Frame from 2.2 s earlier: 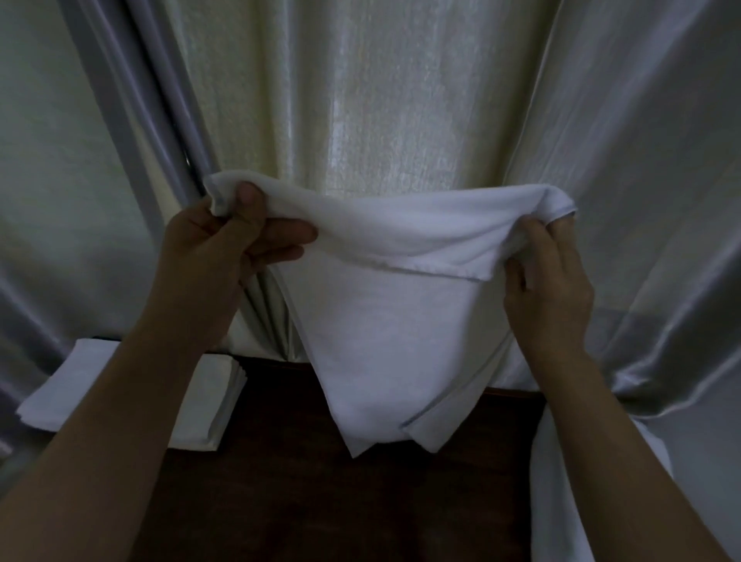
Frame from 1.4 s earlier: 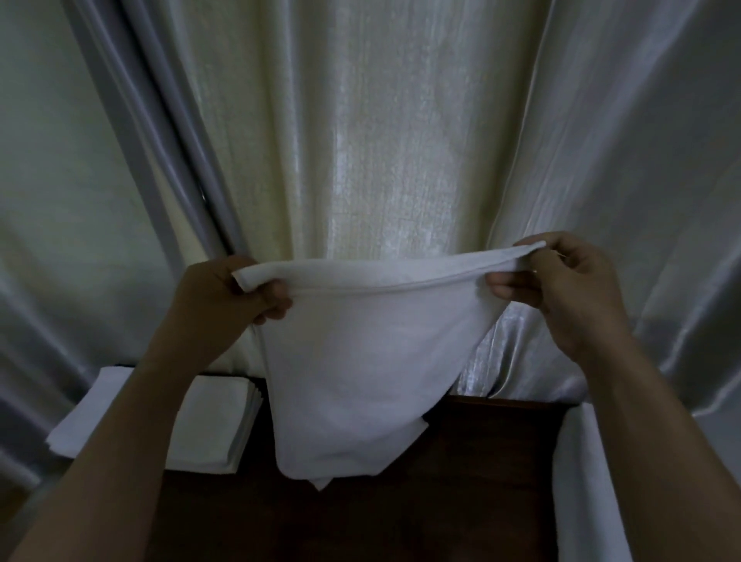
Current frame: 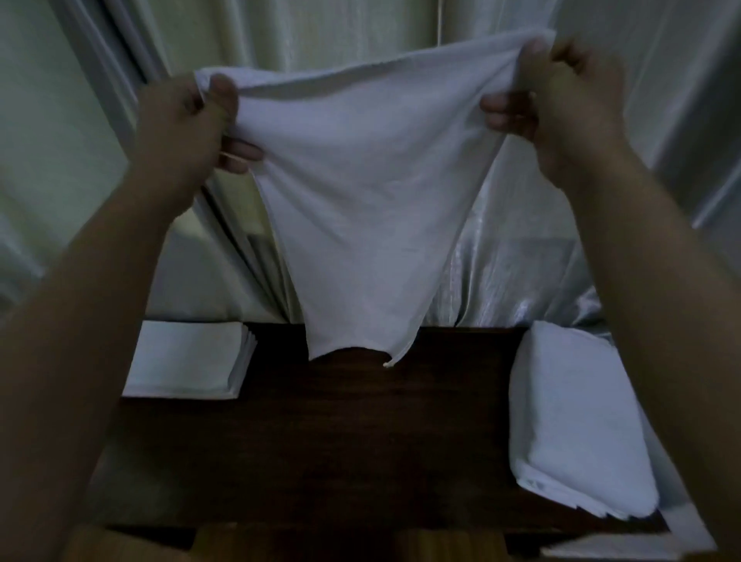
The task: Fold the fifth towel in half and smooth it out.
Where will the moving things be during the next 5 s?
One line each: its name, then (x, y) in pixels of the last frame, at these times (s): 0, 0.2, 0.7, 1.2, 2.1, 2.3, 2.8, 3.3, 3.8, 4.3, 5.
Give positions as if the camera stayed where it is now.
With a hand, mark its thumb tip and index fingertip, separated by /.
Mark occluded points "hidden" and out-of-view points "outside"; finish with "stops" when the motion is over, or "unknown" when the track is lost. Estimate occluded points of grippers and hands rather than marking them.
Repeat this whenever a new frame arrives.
white hand towel: (365, 191) (369, 262) (360, 497) (359, 460) (359, 438) (359, 437) (360, 438) (359, 440) (358, 426) (354, 346) (354, 324)
left hand: (231, 72)/(254, 95) (211, 173)/(242, 189) (221, 432)/(225, 443) (270, 436)/(270, 447) (304, 368)/(306, 381) (308, 365)/(309, 376) (308, 367)/(311, 382) (299, 365)/(301, 372) (290, 358)/(293, 366) (277, 305)/(278, 299) (270, 300)/(273, 298)
right hand: (527, 48)/(516, 68) (526, 151)/(513, 172) (497, 417)/(496, 439) (449, 422)/(444, 427) (409, 369)/(410, 376) (408, 368)/(407, 371) (410, 369)/(411, 369) (413, 367)/(414, 367) (418, 359)/(422, 358) (440, 308)/(438, 304) (452, 314)/(448, 310)

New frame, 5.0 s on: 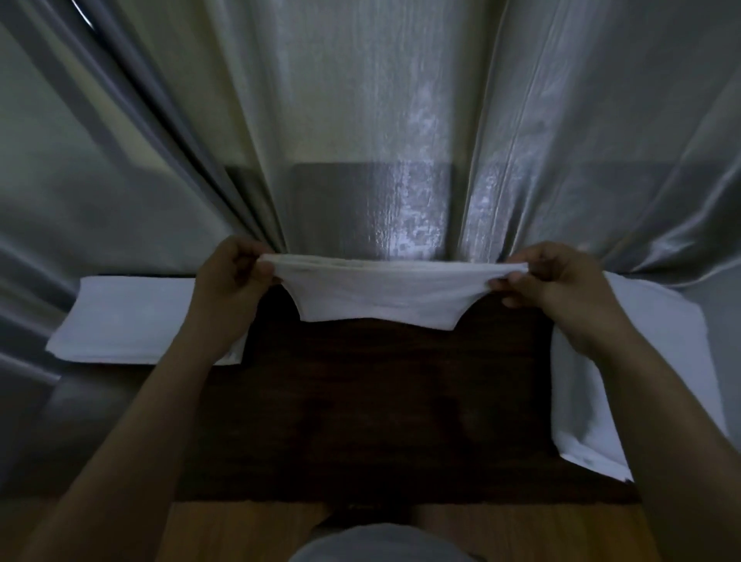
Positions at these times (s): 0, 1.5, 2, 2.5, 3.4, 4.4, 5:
white hand towel: (380, 292) (375, 342) (366, 367) (362, 321) (396, 391) (390, 398) (387, 394)
left hand: (265, 260)/(268, 259) (247, 234)/(247, 233) (216, 279)/(216, 275) (247, 263)/(245, 258) (276, 402)/(281, 400) (299, 364)/(298, 357) (303, 354)/(300, 351)
right hand: (512, 276)/(507, 270) (425, 316)/(421, 318) (527, 291)/(515, 274) (511, 260)/(504, 252) (512, 405)/(503, 398) (467, 357)/(465, 352) (459, 352)/(459, 347)

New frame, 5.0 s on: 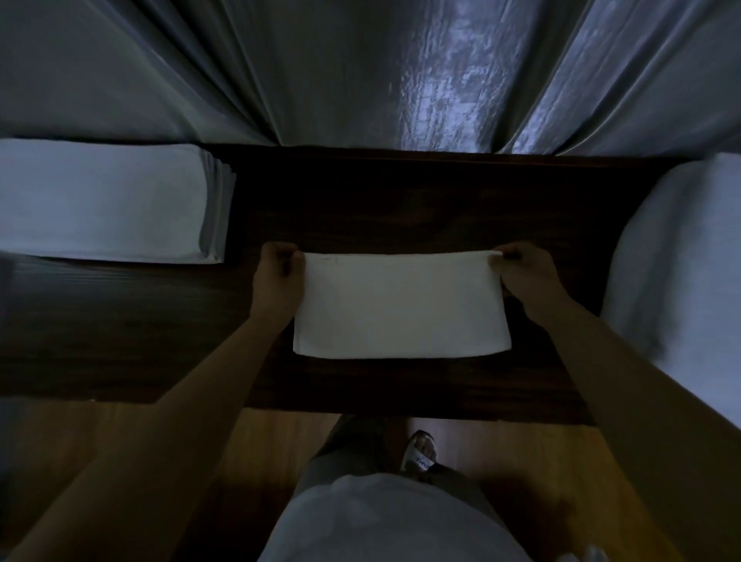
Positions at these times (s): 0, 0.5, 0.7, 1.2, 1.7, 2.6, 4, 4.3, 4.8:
white hand towel: (401, 305) (397, 304) (399, 304) (403, 304) (399, 302) (380, 301) outside outside (15, 198)
left hand: (298, 255)/(294, 250) (302, 297)/(289, 280) (387, 331)/(383, 294) (363, 315)/(335, 261) (319, 259)/(311, 241) (197, 284)/(186, 280) outside outside outside
right hand: (494, 258)/(494, 252) (482, 301)/(492, 283) (401, 322)/(403, 287) (460, 305)/(472, 262) (479, 265)/(489, 257) (538, 277)/(560, 261) (87, 204)/(68, 198) (85, 195)/(64, 186) (134, 164)/(130, 162)

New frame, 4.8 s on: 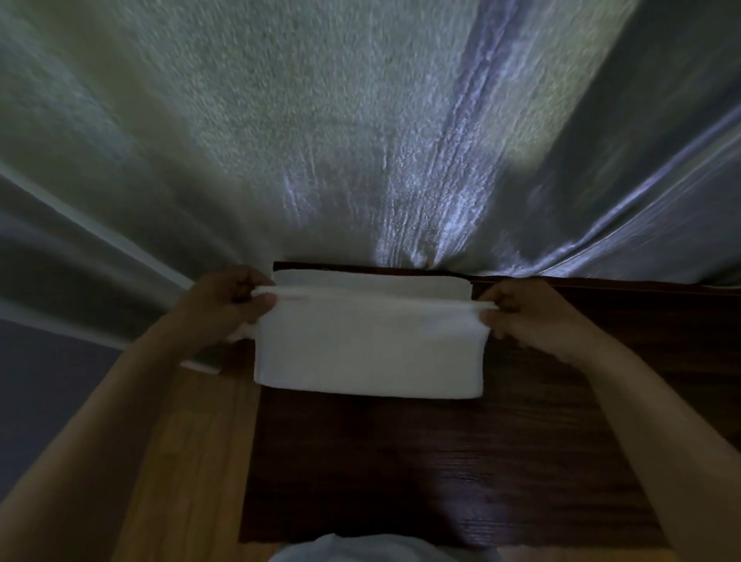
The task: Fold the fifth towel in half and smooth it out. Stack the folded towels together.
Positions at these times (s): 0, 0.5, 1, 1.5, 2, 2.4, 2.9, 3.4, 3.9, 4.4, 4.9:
white hand towel: (369, 343) (371, 332) (373, 323) (370, 324) (369, 323) (365, 323) (369, 323) (404, 338) (544, 402) (594, 427) (602, 422)
stack of folded white hand towels: (370, 284) (370, 284) hidden hidden hidden hidden (366, 346) (396, 358) (519, 411) (562, 426) (558, 409)
left hand: (274, 298)/(274, 294) (284, 275)/(277, 272) (286, 289)/(262, 270) (351, 330)/(338, 281) (365, 324)/(351, 279) (315, 312)/(278, 265) (301, 301)/(276, 310) (342, 306)/(314, 307) (508, 337)/(478, 330) (575, 349)/(539, 321) (639, 514)/(637, 439)
right hand: (481, 313)/(479, 311) (463, 288)/(466, 292) (467, 293)/(476, 279) (402, 331)/(410, 288) (379, 322)/(377, 284) (424, 325)/(436, 286) (431, 309)/(449, 327) (470, 335)/(482, 349) (616, 444)/(613, 469) (675, 501)/(659, 528) (641, 454)/(644, 424)

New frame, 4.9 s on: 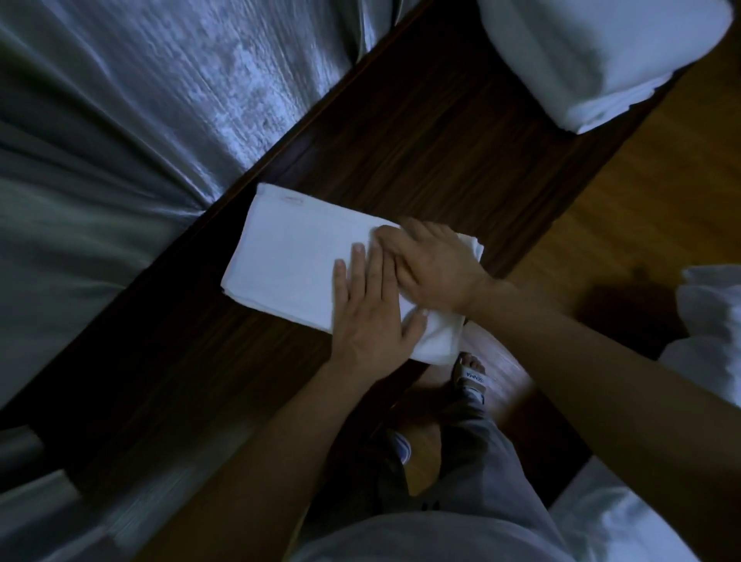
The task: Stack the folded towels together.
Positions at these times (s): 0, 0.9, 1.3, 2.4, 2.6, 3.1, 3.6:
white hand towel: (347, 269) (367, 272) (360, 279) (356, 274) (355, 274) (388, 289) (447, 243)
stack of folded white hand towels: (330, 285) (365, 284) (358, 291) (350, 293) (349, 293) (382, 309) (438, 268)
left hand: (422, 309)/(384, 253) (486, 314)/(421, 236) (359, 257)/(333, 198) (286, 238)/(281, 251) (286, 235)/(279, 248) (322, 250)/(315, 263) (364, 191)/(354, 215)
right hand: (389, 264)/(383, 235) (498, 228)/(478, 222) (449, 294)/(477, 287) (419, 287)/(425, 294) (420, 287)/(431, 297) (461, 311)/(459, 313) (555, 266)/(527, 264)

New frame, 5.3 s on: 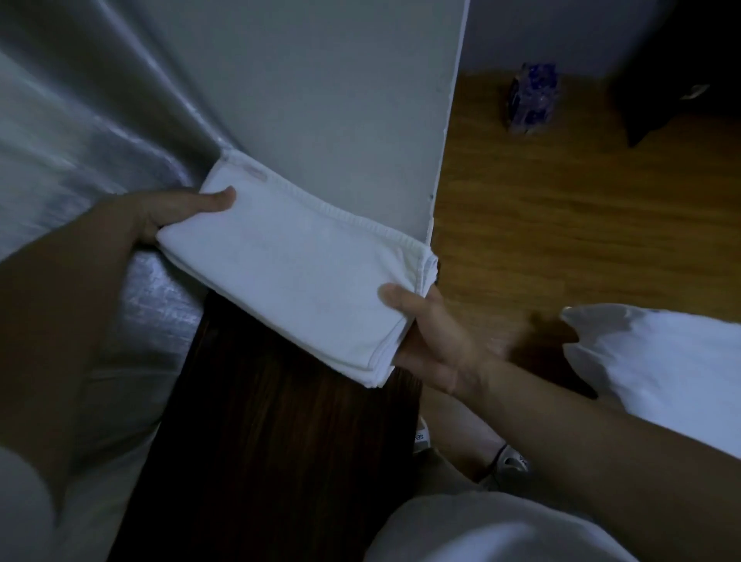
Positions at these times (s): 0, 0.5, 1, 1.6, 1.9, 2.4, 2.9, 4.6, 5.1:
white hand towel: (303, 264) (309, 265) (320, 270) (303, 262) (304, 264) (312, 262) (309, 265) (318, 235) (318, 235)
stack of folded white hand towels: (296, 279) (303, 279) (315, 285) (300, 276) (305, 279) (301, 273) (294, 276) (317, 242) (317, 242)
right hand: (377, 295)/(378, 273) (380, 299)/(383, 277) (380, 300)/(396, 288) (318, 271)/(307, 242) (348, 290)/(346, 247) (389, 228)/(370, 242) (403, 236)/(382, 256) unknown

